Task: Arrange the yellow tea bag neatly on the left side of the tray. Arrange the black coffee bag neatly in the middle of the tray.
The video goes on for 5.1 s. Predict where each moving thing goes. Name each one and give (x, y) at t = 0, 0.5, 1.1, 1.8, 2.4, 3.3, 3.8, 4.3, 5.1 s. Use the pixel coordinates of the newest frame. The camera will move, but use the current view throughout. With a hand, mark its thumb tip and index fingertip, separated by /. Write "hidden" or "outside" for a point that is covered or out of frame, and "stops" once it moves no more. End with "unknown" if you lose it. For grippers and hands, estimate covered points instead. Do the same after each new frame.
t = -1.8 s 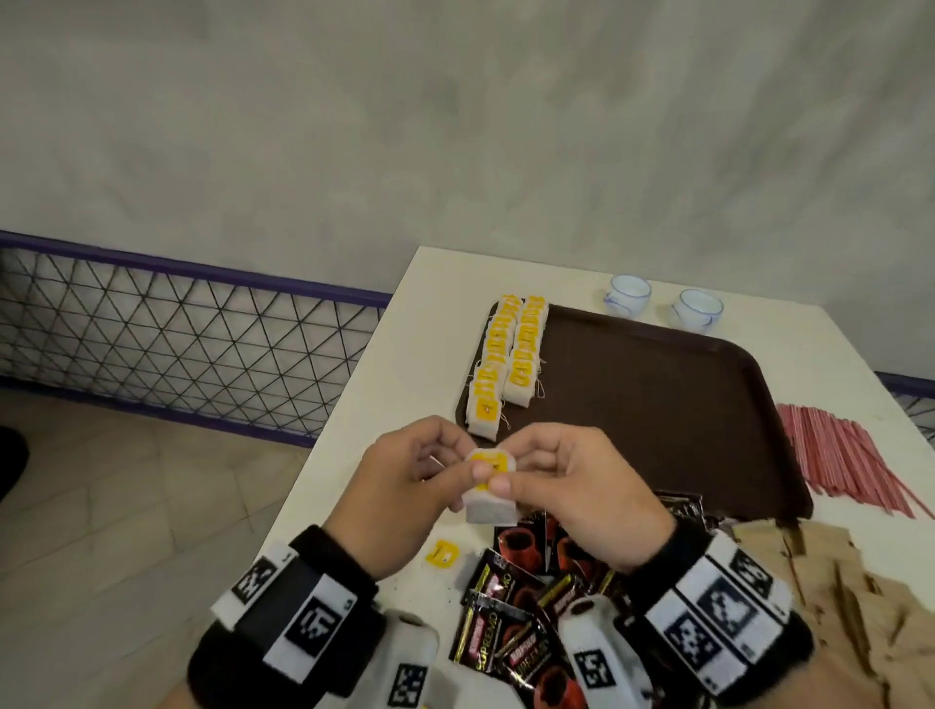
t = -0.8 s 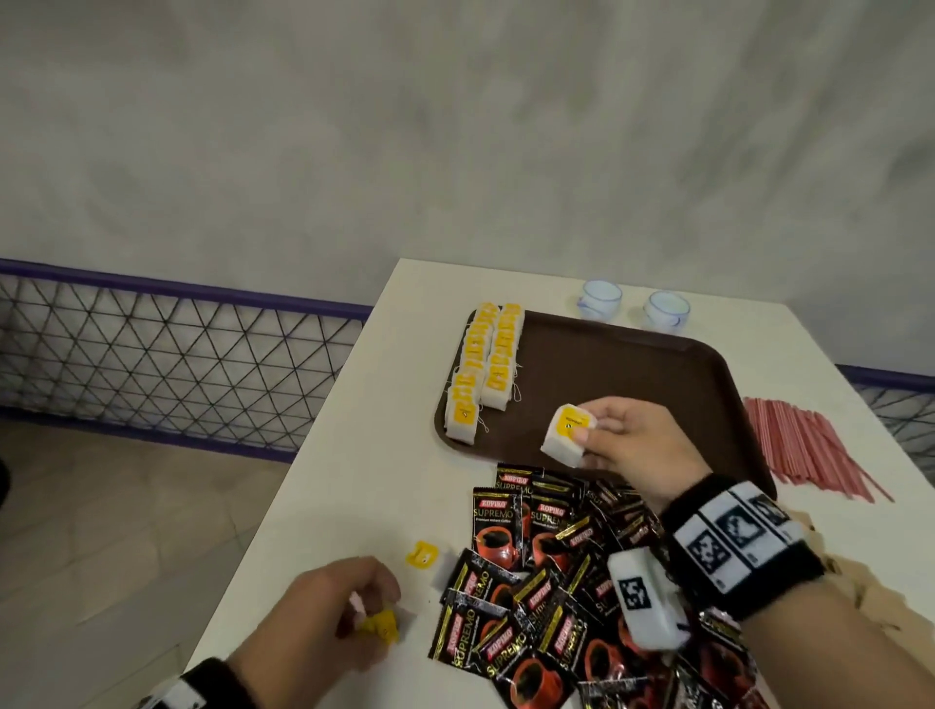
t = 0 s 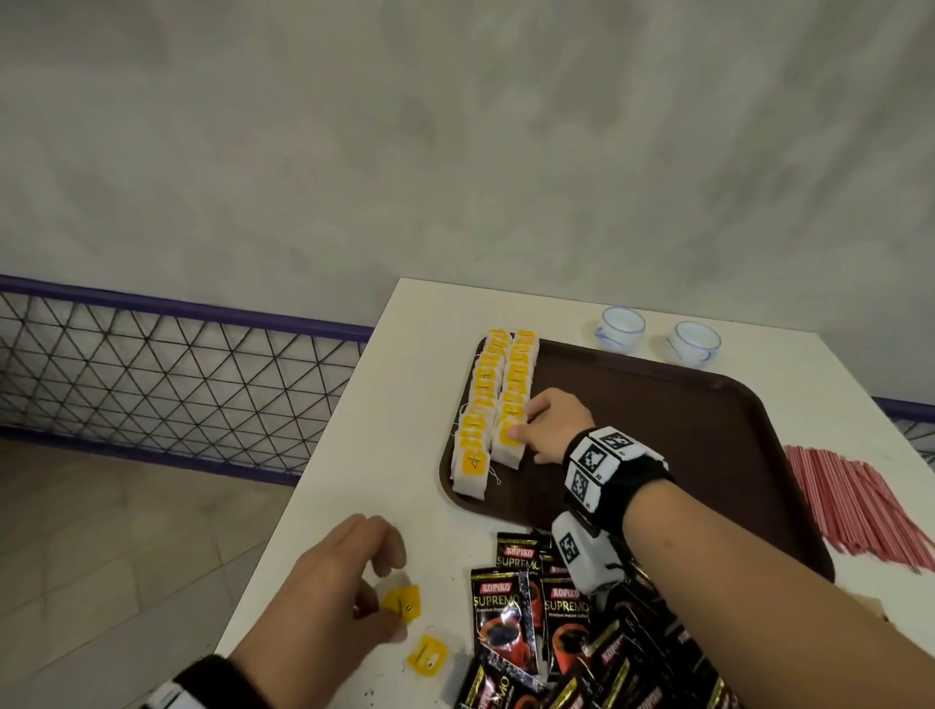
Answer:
white tea bag with yellow tag: (399, 601) (483, 574) (508, 449) (511, 454) hidden hidden hidden hidden hidden
white tea bag with yellow tag: (430, 656) (430, 656) (431, 679) (435, 624) (504, 477) (506, 460) stops
left hand: (400, 635)/(403, 579) (471, 581)/(492, 519) (459, 674)/(450, 617) (457, 630)/(442, 617) (500, 481)/(515, 449) (429, 576)/(425, 551) outside outside/(541, 706) outside
right hand: (505, 430)/(523, 416) (475, 573)/(461, 540) (505, 451)/(515, 440) (515, 455)/(514, 442) (517, 441)/(518, 431) (632, 641)/(611, 607) outside outside outside

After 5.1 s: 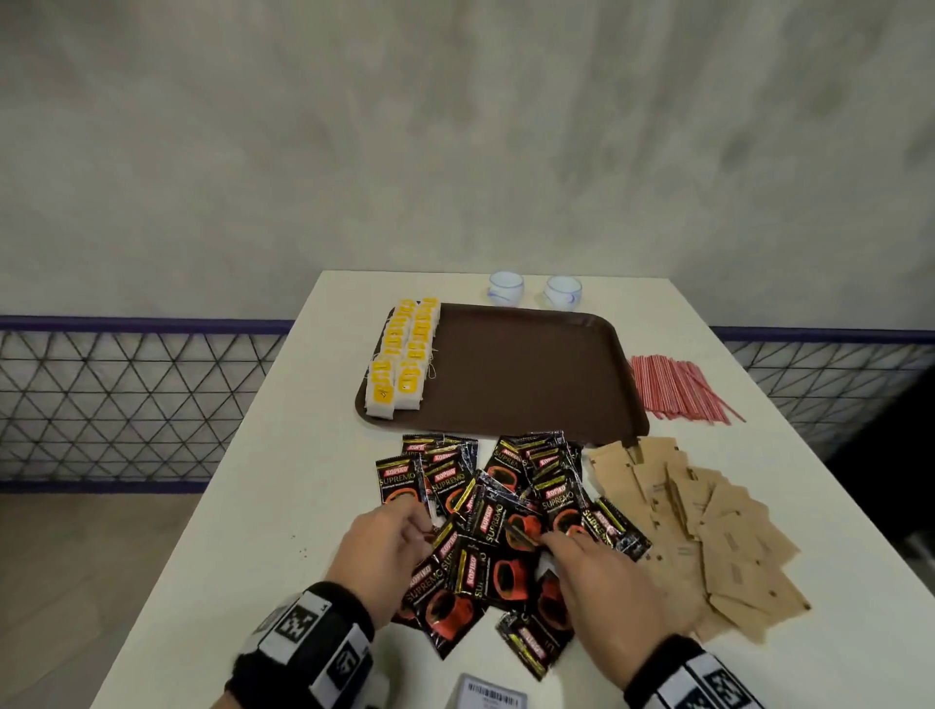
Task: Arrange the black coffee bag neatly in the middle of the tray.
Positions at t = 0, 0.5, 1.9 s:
bunch of black coffee sachets: hidden (537, 482) (460, 483)
left hand: (425, 535)/(435, 533) (584, 527)/(530, 423) (481, 471)/(492, 480)
right hand: (549, 556)/(528, 518) (539, 490)/(522, 456) (484, 526)/(512, 472)

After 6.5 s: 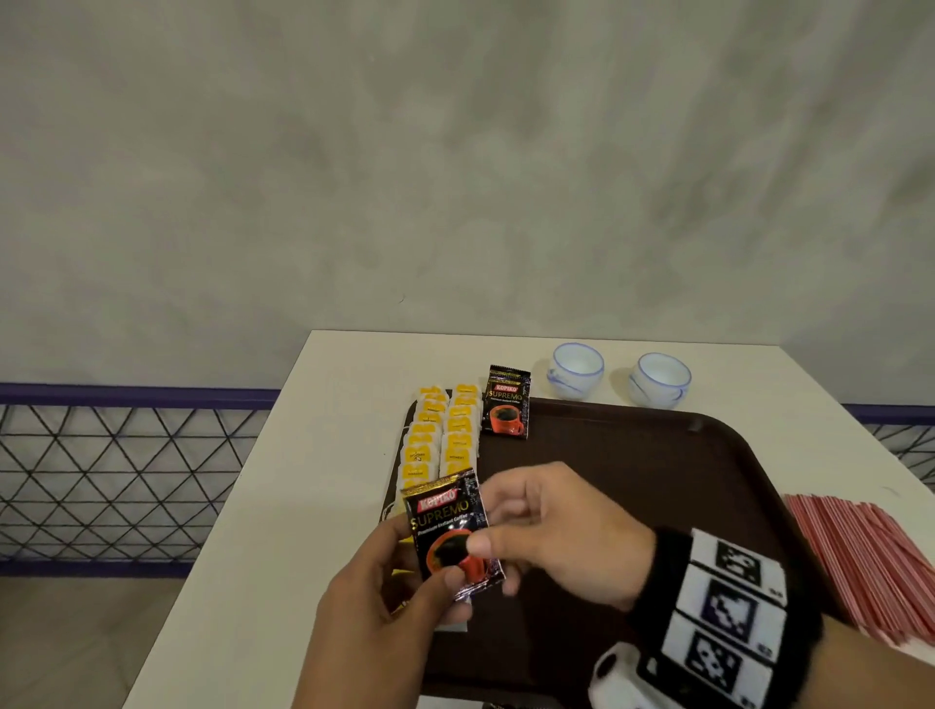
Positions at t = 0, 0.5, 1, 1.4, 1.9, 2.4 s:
black coffee sachet: (453, 534) (506, 417) (506, 441) stops
right hand: (467, 548)/(480, 539) (520, 436)/(530, 419) (534, 414)/(547, 413) (669, 609)/(672, 581) outside outside

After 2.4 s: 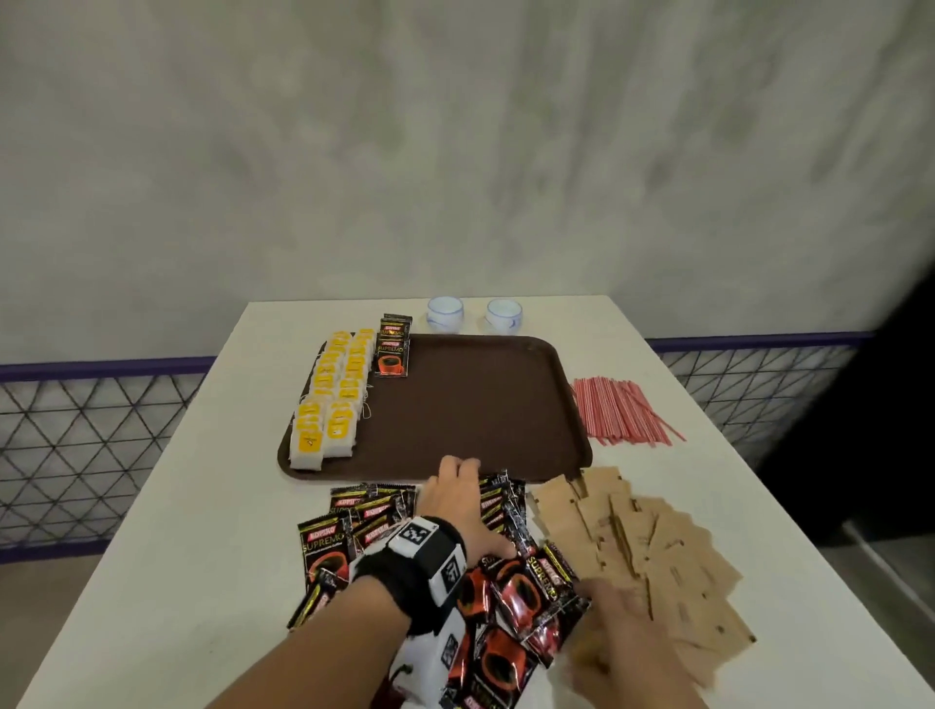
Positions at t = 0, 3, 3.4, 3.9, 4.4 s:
bunch of black coffee sachets: hidden hidden (311, 433) (289, 445) (288, 450)

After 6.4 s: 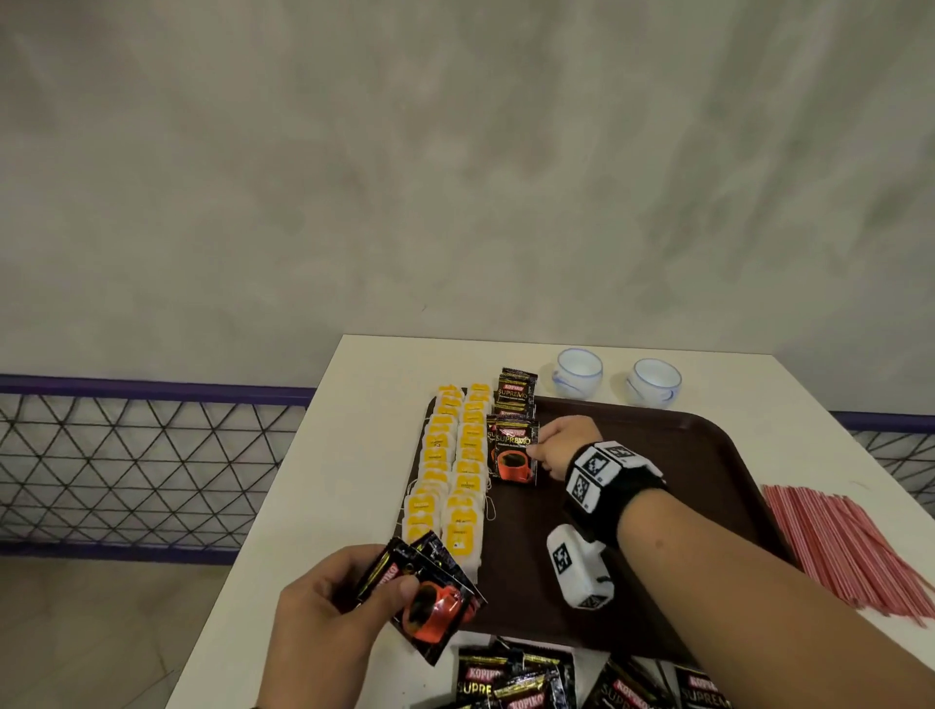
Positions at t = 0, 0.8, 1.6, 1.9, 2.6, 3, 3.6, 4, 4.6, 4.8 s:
bunch of black coffee sachets: (425, 595) (480, 589) hidden hidden hidden hidden hidden hidden hidden hidden
black coffee sachet: hidden hidden (421, 587) (447, 589) (517, 482) (508, 486) stops
left hand: (414, 591)/(407, 566) (455, 579)/(464, 567) (410, 574)/(416, 557) (438, 579)/(413, 544) (413, 573)/(404, 562) (402, 572)/(395, 562) (402, 577)/(398, 566) (393, 588)/(389, 578) outside outside
right hand: (525, 448)/(535, 442) (486, 571)/(501, 576) (519, 456)/(535, 453) (466, 523)/(465, 506) (515, 494)/(535, 482) (500, 497)/(530, 491) (510, 493)/(532, 502) (514, 496)/(528, 506) (630, 527)/(659, 533) outside

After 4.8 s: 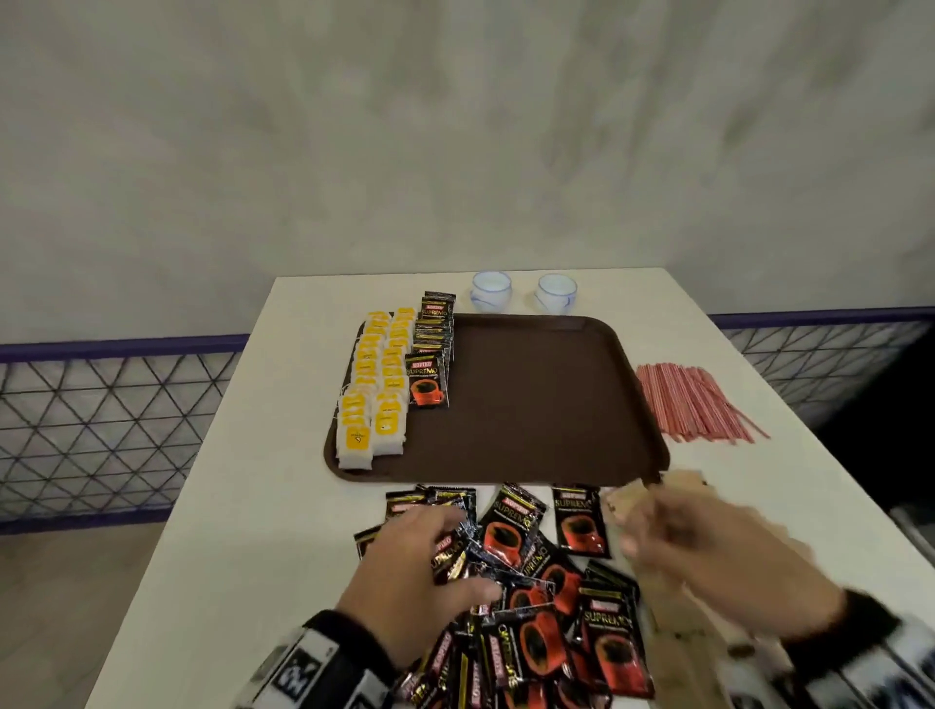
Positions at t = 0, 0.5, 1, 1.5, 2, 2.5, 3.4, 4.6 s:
bunch of black coffee sachets: hidden hidden (561, 636) (630, 646) (478, 620) (539, 531) (544, 532) (346, 436)
black coffee sachet: (580, 522) (580, 522) (580, 522) (580, 522) (580, 522) (585, 557) (538, 421) (422, 394)
left hand: (503, 583)/(472, 501) (571, 699)/(537, 555) (550, 670)/(522, 551) (641, 666)/(641, 623) (493, 619)/(492, 579) (537, 554)/(517, 520) (527, 552)/(512, 523) (352, 430)/(358, 407)
right hand: (614, 546)/(631, 549) outside/(667, 643) (606, 679)/(589, 558) (632, 638)/(620, 631) (582, 539)/(583, 469) (579, 538)/(591, 526) (556, 406)/(554, 396) (412, 363)/(423, 354)

